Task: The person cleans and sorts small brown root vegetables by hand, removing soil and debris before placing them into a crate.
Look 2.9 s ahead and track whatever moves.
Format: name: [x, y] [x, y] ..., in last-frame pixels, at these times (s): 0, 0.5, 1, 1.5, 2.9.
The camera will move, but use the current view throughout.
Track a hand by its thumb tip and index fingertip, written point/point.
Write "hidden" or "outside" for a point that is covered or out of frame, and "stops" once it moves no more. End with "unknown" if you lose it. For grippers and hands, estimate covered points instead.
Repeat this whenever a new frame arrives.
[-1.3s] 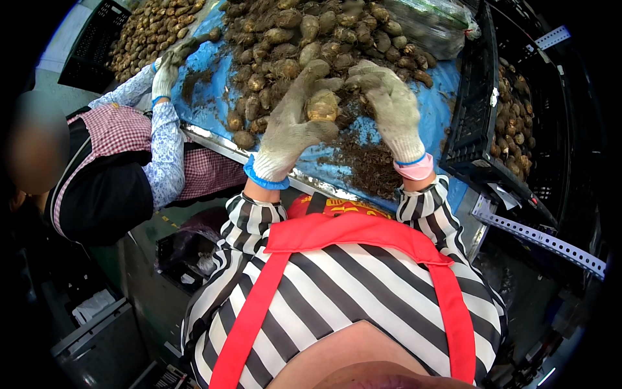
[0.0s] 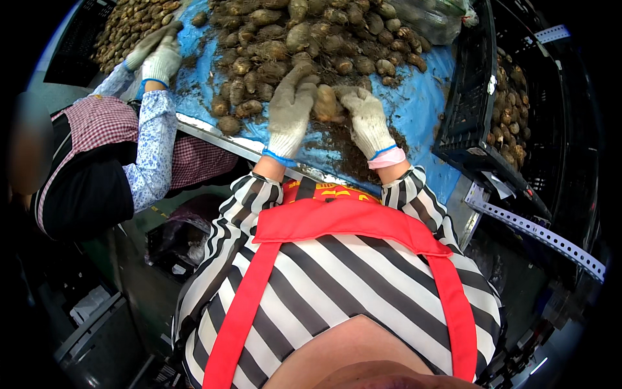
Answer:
small brown taro root: [326, 103] [309, 97] [309, 102] [307, 100] [329, 107]
left hand: [312, 88]/[308, 67] [285, 83]/[309, 79] [286, 87]/[305, 83] [292, 83]/[310, 84] [312, 100]/[319, 87]
right hand: [342, 93]/[333, 89] [342, 87]/[334, 79] [328, 104]/[328, 95] [331, 91]/[331, 86] [338, 85]/[336, 82]

